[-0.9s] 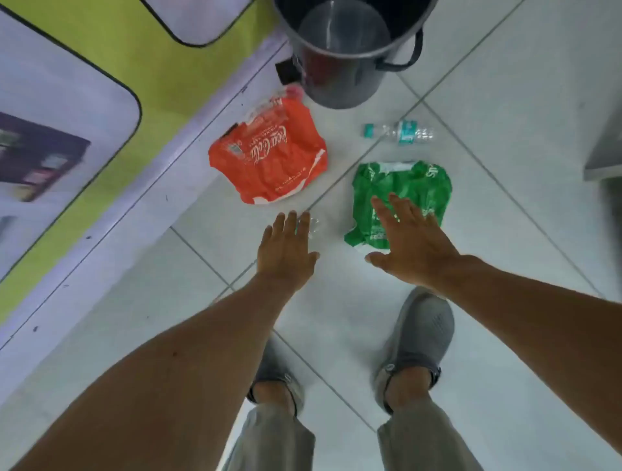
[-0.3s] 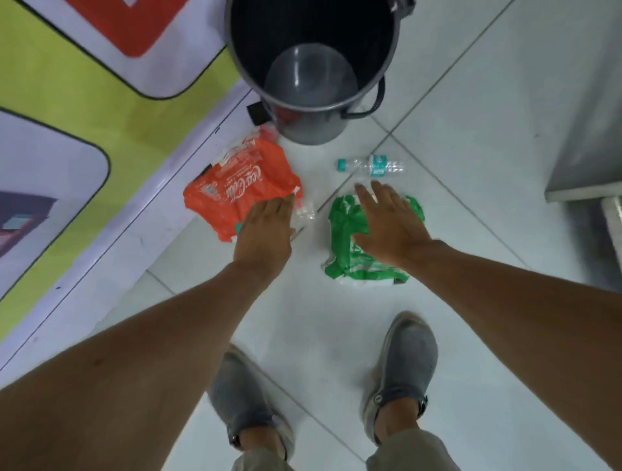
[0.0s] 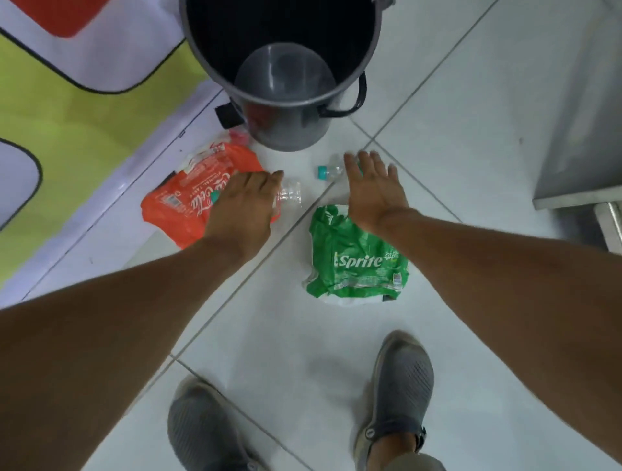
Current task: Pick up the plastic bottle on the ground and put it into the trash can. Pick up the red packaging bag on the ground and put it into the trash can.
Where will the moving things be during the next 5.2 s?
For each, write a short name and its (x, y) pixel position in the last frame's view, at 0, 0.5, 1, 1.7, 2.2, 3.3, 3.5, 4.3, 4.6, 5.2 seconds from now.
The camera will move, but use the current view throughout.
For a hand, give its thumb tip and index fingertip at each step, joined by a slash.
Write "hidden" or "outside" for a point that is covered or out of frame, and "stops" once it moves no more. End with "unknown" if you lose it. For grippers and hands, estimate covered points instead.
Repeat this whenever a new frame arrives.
clear plastic bottle with teal cap: (348, 171) (352, 204) (285, 13) outside outside outside outside hidden hidden hidden
clear plastic bottle with teal cap: (260, 194) (262, 206) (203, 180) (220, 147) (288, 83) (274, 57) (274, 57) (274, 57) hidden hidden
red Coca-Cola packaging bag: (202, 191) (202, 191) (202, 191) (202, 191) (202, 191) (202, 191) (167, 213) outside outside (265, 24)
left hand: (264, 213)/(271, 171) (268, 231)/(274, 184) (184, 191)/(189, 116) (201, 146)/(208, 66) (290, 67)/outside (237, 247)/(202, 187) (230, 235)/(205, 194) (230, 98)/(222, 60) outside (243, 70)/(226, 16)
right hand: (365, 202)/(352, 150) (383, 227)/(356, 181) (340, 86)/(296, 14) (333, 137)/(305, 53) (405, 181)/(394, 94) (236, 230)/(225, 176) (241, 229)/(228, 188) (327, 108)/(273, 36) outside (301, 72)/(298, 23)

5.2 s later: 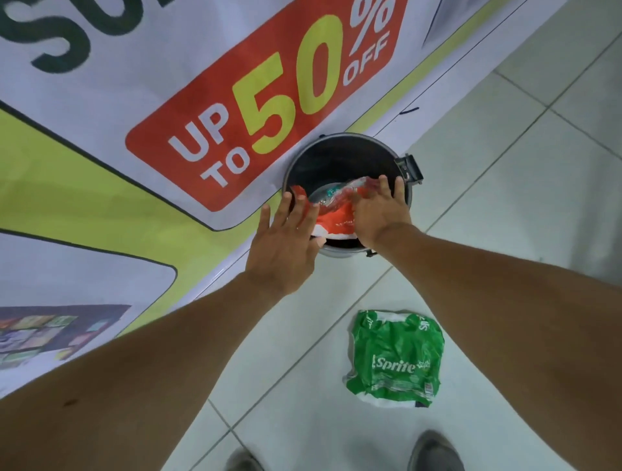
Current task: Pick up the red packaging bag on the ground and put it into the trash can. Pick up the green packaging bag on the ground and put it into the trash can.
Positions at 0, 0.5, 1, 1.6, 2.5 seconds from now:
green Sprite packaging bag: (396, 358) (396, 358) (389, 353) (395, 359) (343, 202)
left hand: (319, 234)/(311, 201) (376, 365)/(374, 322) (389, 376)/(385, 339) (388, 390)/(379, 340) (332, 215)/(322, 220)
right hand: (355, 224)/(354, 191) (408, 378)/(417, 329) (393, 373)/(399, 338) (423, 389)/(409, 350) (363, 223)/(362, 214)

